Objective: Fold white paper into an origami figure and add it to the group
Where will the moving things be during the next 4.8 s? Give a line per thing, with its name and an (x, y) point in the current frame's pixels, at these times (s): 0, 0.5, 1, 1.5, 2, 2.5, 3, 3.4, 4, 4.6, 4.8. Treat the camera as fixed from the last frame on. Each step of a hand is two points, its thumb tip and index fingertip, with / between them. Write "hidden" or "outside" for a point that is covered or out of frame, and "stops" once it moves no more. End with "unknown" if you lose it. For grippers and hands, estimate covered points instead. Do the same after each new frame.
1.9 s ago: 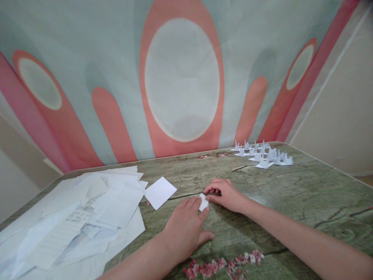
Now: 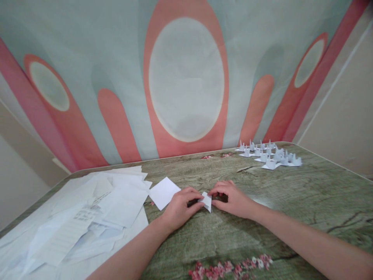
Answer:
left hand: (204, 204)/(207, 201) (204, 204)/(206, 200) (204, 204)/(207, 197) (203, 199)/(206, 196) (202, 200)/(206, 195) (200, 195)/(203, 199) (203, 198)/(208, 197) (205, 201)/(207, 197) (205, 203)/(210, 199) (204, 199)/(209, 199) (204, 200)/(208, 198)
right hand: (213, 203)/(209, 198) (211, 199)/(209, 198) (211, 196)/(209, 196) (212, 195)/(210, 196) (211, 196)/(210, 196) (211, 195)/(211, 198) (211, 196)/(211, 200) (210, 198)/(209, 200) (210, 199)/(210, 202) stops

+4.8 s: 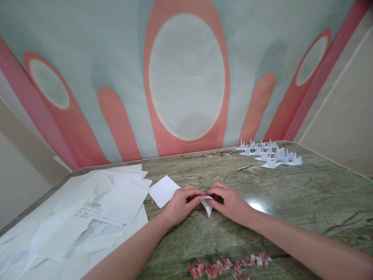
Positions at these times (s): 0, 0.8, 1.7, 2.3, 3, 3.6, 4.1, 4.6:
left hand: (204, 198)/(207, 197) (201, 196)/(202, 201) (203, 202)/(205, 203) (206, 212)/(209, 202) (206, 212)/(210, 202) (207, 209)/(202, 200) (209, 207)/(205, 206) (208, 207)/(203, 203)
right hand: (208, 200)/(206, 200) (209, 197)/(208, 201) (210, 198)/(208, 201) (214, 205)/(210, 203) (210, 205)/(209, 203) stops

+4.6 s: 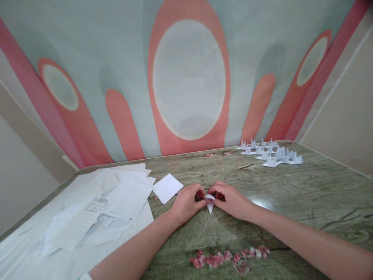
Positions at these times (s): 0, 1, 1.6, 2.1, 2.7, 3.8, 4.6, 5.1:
left hand: (210, 203)/(205, 199) (208, 203)/(206, 197) (208, 199)/(210, 197) (208, 199)/(209, 197) (207, 200)/(203, 203) (203, 199)/(207, 198) stops

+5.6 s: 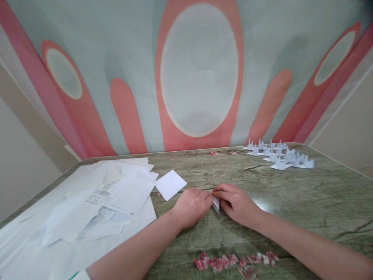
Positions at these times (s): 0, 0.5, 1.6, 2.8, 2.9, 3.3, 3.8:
left hand: (209, 203)/(209, 203) (209, 201)/(208, 203) (215, 206)/(214, 205) (214, 209)/(216, 207) (215, 210)/(216, 207) (224, 225)/(219, 203) (222, 233)/(223, 209)
right hand: (222, 200)/(211, 198) (218, 197)/(210, 196) stops

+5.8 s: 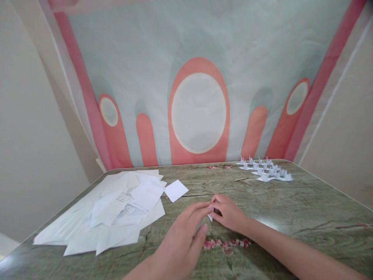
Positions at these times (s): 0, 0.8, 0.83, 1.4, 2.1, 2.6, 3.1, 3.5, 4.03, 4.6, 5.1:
right hand: (211, 213)/(210, 211) (212, 224)/(208, 212) (213, 224)/(208, 212) (215, 222)/(209, 209) (217, 217)/(211, 216) (220, 210)/(215, 212) (219, 211)/(214, 213) (216, 222)/(207, 212) (214, 218)/(209, 213) (212, 207)/(212, 212) (213, 206)/(216, 213)

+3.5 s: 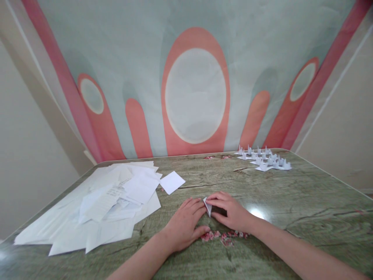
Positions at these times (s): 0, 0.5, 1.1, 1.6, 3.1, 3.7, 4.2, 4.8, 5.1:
left hand: (210, 231)/(212, 210) (209, 227)/(212, 210) (209, 211)/(205, 208) (206, 214)/(207, 199) (205, 215)/(213, 200) (210, 210)/(208, 197) (211, 208)/(207, 199) (209, 208)/(208, 202) (209, 208)/(208, 203)
right hand: (214, 214)/(205, 204) (212, 210)/(206, 205) (210, 199)/(209, 204) (211, 198)/(214, 205) (213, 203)/(207, 200) (212, 206)/(210, 203) (211, 205)/(210, 204) stops

